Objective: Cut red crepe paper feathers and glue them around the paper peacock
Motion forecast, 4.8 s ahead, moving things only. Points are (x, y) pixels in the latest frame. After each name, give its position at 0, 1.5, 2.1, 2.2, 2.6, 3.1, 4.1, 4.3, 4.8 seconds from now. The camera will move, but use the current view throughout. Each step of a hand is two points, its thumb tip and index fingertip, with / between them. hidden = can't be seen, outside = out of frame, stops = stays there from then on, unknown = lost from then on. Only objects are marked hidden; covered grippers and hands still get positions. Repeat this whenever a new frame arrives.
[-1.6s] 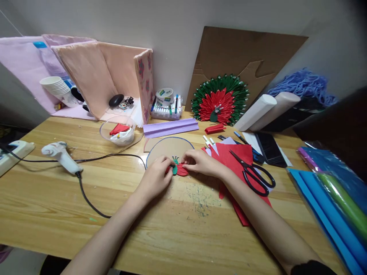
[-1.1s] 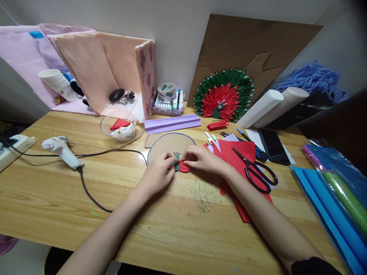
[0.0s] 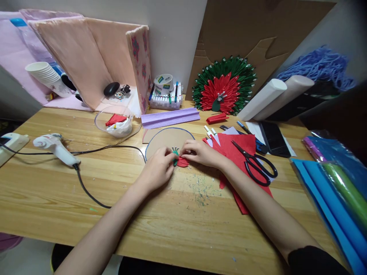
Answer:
left hand: (172, 163)/(179, 160) (171, 161)/(176, 156) stops
right hand: (182, 156)/(181, 158) (181, 152)/(182, 156) (187, 153)/(187, 153) (186, 155)/(186, 155) (187, 154)/(186, 156) (187, 158)/(180, 156) (181, 164)/(174, 158) stops

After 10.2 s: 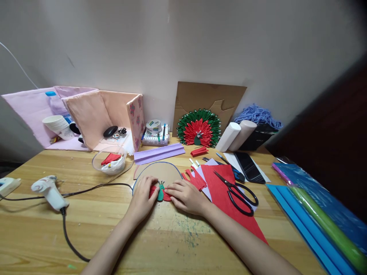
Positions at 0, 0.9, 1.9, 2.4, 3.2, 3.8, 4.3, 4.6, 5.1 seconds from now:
left hand: (158, 187)/(159, 182) (158, 188)/(160, 182) (153, 186)/(158, 181) (158, 189)/(160, 183) (168, 193)/(168, 192) (166, 191)/(166, 193) stops
right hand: (172, 198)/(165, 194) (171, 199)/(163, 194) (175, 190)/(170, 189) (174, 191)/(174, 191) (172, 190)/(173, 192) stops

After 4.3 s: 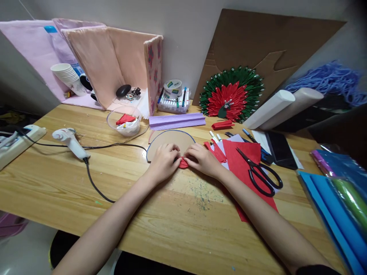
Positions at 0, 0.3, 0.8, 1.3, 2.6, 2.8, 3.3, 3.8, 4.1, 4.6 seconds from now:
right hand: (186, 158)/(186, 160) (186, 158)/(185, 160) (184, 158)/(185, 159) (185, 159)/(185, 160) (189, 159)/(189, 161) (190, 160)/(189, 161) (186, 160)/(186, 161) (184, 160)/(184, 161) (185, 160)/(185, 162) (191, 154)/(192, 156)

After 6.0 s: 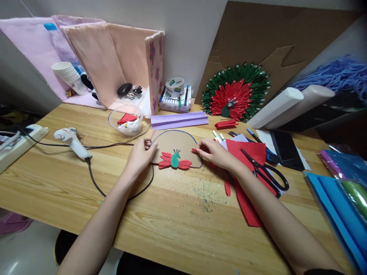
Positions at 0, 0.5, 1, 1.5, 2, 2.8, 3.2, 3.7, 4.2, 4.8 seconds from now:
cardboard semicircle with paper peacock: (176, 150) (171, 144) (182, 161) (189, 180) stops
red crepe paper feather: (194, 151) (201, 139) (210, 132) (186, 161) (183, 171) (181, 168) stops
left hand: (157, 143)/(151, 140) (152, 134)/(153, 133) (161, 140)/(163, 140) (175, 148)/(175, 150) (175, 149)/(175, 152) stops
right hand: (197, 150)/(198, 152) (203, 138)/(204, 141) (216, 131)/(216, 131) (189, 161)/(188, 157) (185, 170)/(181, 170) (185, 168)/(179, 163) (183, 167)/(179, 164) (184, 169)/(181, 168) (183, 168)/(180, 168) (181, 168)/(175, 163)

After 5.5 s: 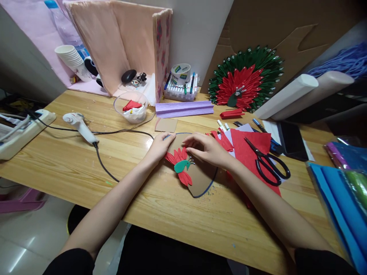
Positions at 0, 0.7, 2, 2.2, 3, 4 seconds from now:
cardboard semicircle with paper peacock: (192, 164) (182, 126) (182, 132) stops
red crepe paper feather: (184, 154) (175, 128) (174, 138) stops
left hand: (177, 134)/(177, 139) (158, 128)/(158, 126) (173, 133)/(171, 130) (173, 133)/(172, 133) (172, 132)/(172, 133) (173, 134)/(173, 136)
right hand: (188, 149)/(183, 145) (206, 125)/(208, 126) (203, 128)/(200, 132) (203, 128)/(201, 132) (203, 128)/(202, 132) (202, 129)/(199, 130)

